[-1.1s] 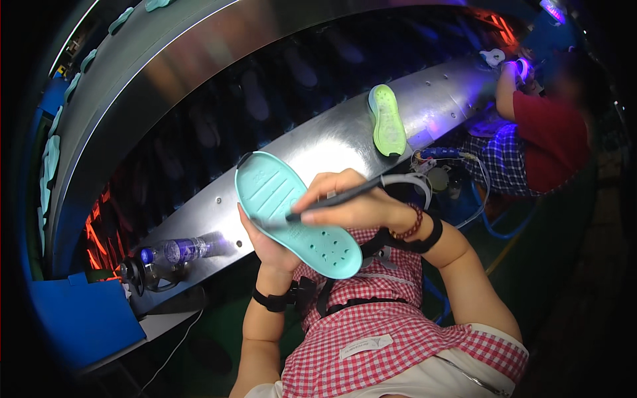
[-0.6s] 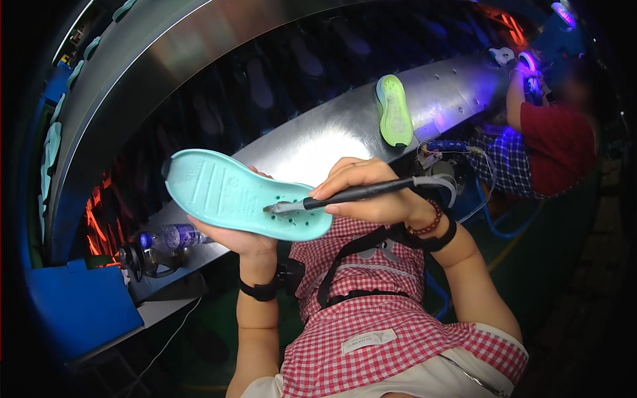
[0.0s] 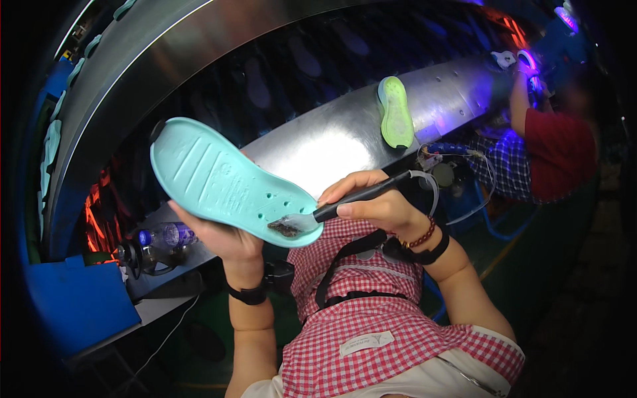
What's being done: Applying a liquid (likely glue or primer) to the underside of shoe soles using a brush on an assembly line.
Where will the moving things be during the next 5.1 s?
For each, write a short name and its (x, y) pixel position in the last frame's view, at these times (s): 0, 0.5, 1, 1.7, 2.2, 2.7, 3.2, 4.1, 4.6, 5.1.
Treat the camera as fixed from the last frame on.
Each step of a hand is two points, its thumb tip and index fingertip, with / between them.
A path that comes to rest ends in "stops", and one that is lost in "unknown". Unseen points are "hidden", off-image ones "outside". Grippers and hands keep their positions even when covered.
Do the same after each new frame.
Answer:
turquoise shoe sole: (234, 186) (307, 167) (313, 201) (275, 211) (264, 213) (242, 208) (232, 200) (246, 151) (290, 154) (319, 201)
black-handled brush: (343, 204) (348, 241) (373, 215) (348, 218) (362, 255) (355, 243) (344, 211) (343, 203) (352, 226) (377, 239)
left hand: (172, 208)/(208, 154) (252, 200)/(288, 180) (259, 213)/(292, 200) (213, 204)/(263, 170) (208, 218)/(255, 176) (185, 236)/(222, 168) (172, 219)/(207, 160) (209, 209)/(243, 164) (222, 194)/(258, 166) (276, 201)/(300, 194)
right hand: (339, 218)/(328, 206) (342, 259)/(329, 249) (369, 231)/(352, 226) (338, 234)/(327, 218) (350, 266)/(341, 258) (345, 260)/(333, 249) (343, 223)/(329, 211) (332, 226)/(318, 212) (343, 241)/(330, 232) (368, 244)/(350, 246)

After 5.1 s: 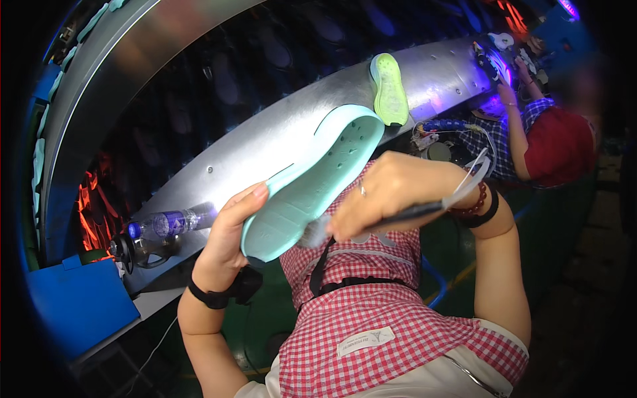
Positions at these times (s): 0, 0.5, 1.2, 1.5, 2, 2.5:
turquoise shoe sole: (311, 184) (298, 184) (173, 157) (44, 115) stops
black-handled brush: (373, 225) (383, 194) (377, 173) (346, 150) (350, 137) (372, 136)
left hand: (263, 186)/(290, 178) (258, 194)/(281, 183) (125, 230)/(155, 185) (34, 174)/(45, 141) (105, 30)/(91, 19) (120, 18)/(110, 30)
right hand: (364, 231)/(345, 233) (383, 214)/(360, 207) (396, 179)/(380, 165) (360, 153)/(345, 141) (359, 134)/(349, 130) (380, 133)/(372, 128)

